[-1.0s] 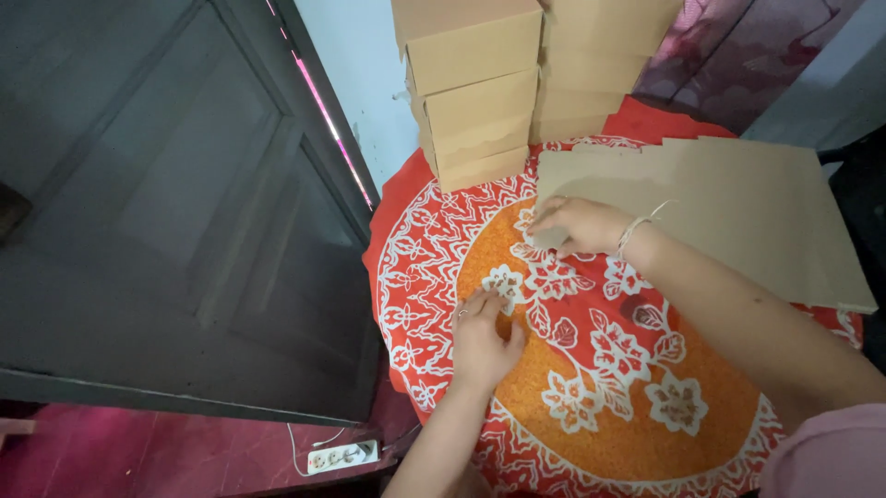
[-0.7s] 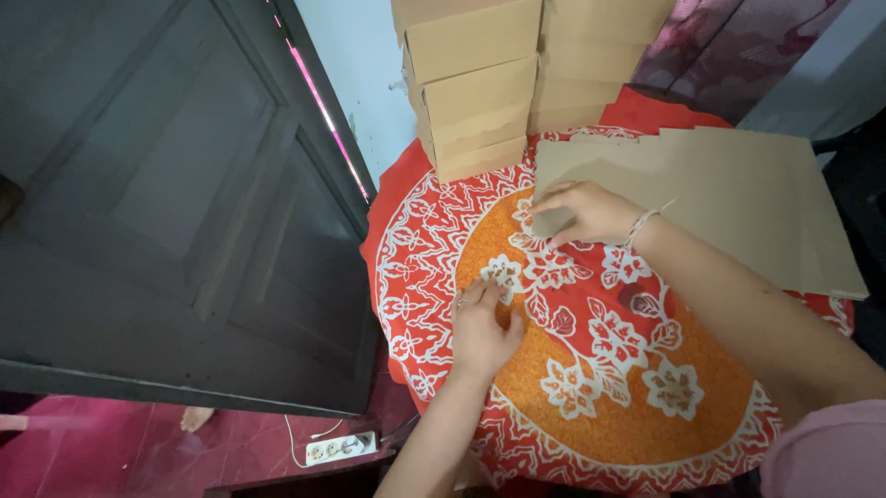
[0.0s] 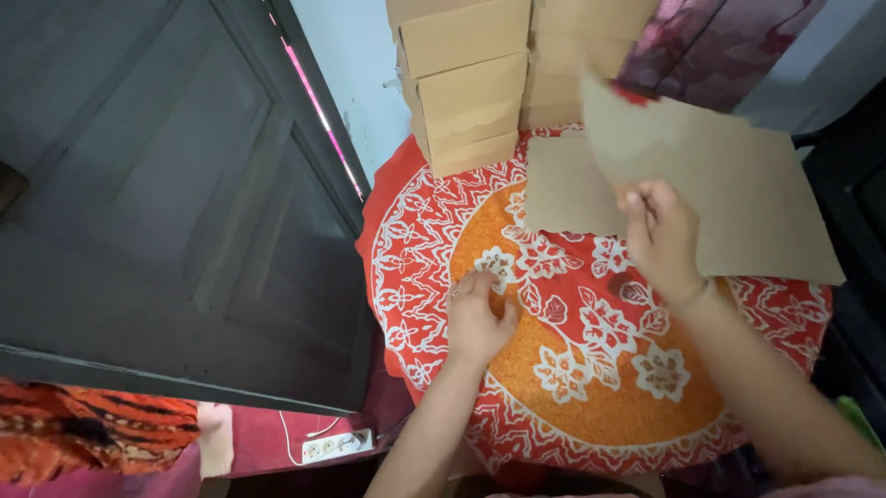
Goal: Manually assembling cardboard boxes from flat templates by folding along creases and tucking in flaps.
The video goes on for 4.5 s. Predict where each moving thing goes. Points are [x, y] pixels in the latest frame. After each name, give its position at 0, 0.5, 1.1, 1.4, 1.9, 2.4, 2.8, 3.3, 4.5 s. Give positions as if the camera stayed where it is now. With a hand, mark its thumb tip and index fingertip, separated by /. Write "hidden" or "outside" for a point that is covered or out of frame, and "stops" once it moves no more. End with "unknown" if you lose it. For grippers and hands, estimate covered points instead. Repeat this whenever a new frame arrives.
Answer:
brown cardboard box template: [678, 173] [557, 269] [557, 278] stops
left hand: [509, 303]/[498, 283] [527, 367]/[512, 363] [535, 394]/[522, 384] [547, 397]/[551, 389] [562, 444]/[568, 393] [536, 442]/[529, 388] [577, 457]/[575, 401] [541, 431]/[530, 395] [514, 412]/[498, 363]
right hand: [635, 193]/[628, 199] [650, 366]/[634, 368] [616, 392]/[615, 387] [611, 384]/[607, 380] [579, 431]/[569, 394] [608, 442]/[615, 397] [582, 433]/[588, 399] [624, 430]/[621, 404] [616, 423]/[629, 375]

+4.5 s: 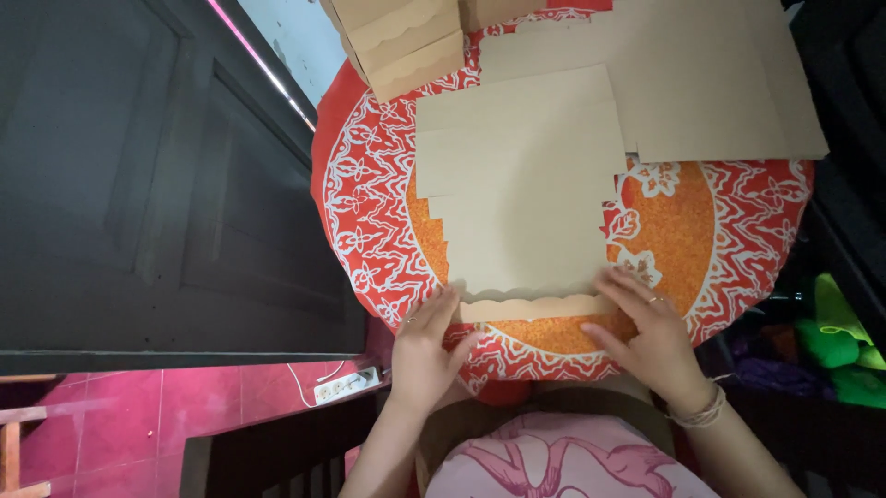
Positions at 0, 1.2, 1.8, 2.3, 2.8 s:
brown cardboard box template: [523, 191] [524, 232] stops
left hand: [481, 332]/[460, 287] [481, 276]/[428, 235] [556, 341]/[538, 274] [491, 274]/[448, 224] [486, 294]/[461, 238]
right hand: [586, 329]/[596, 280] [601, 251]/[618, 219] [567, 261]/[606, 211] [573, 252]/[611, 189] [621, 295]/[607, 229]

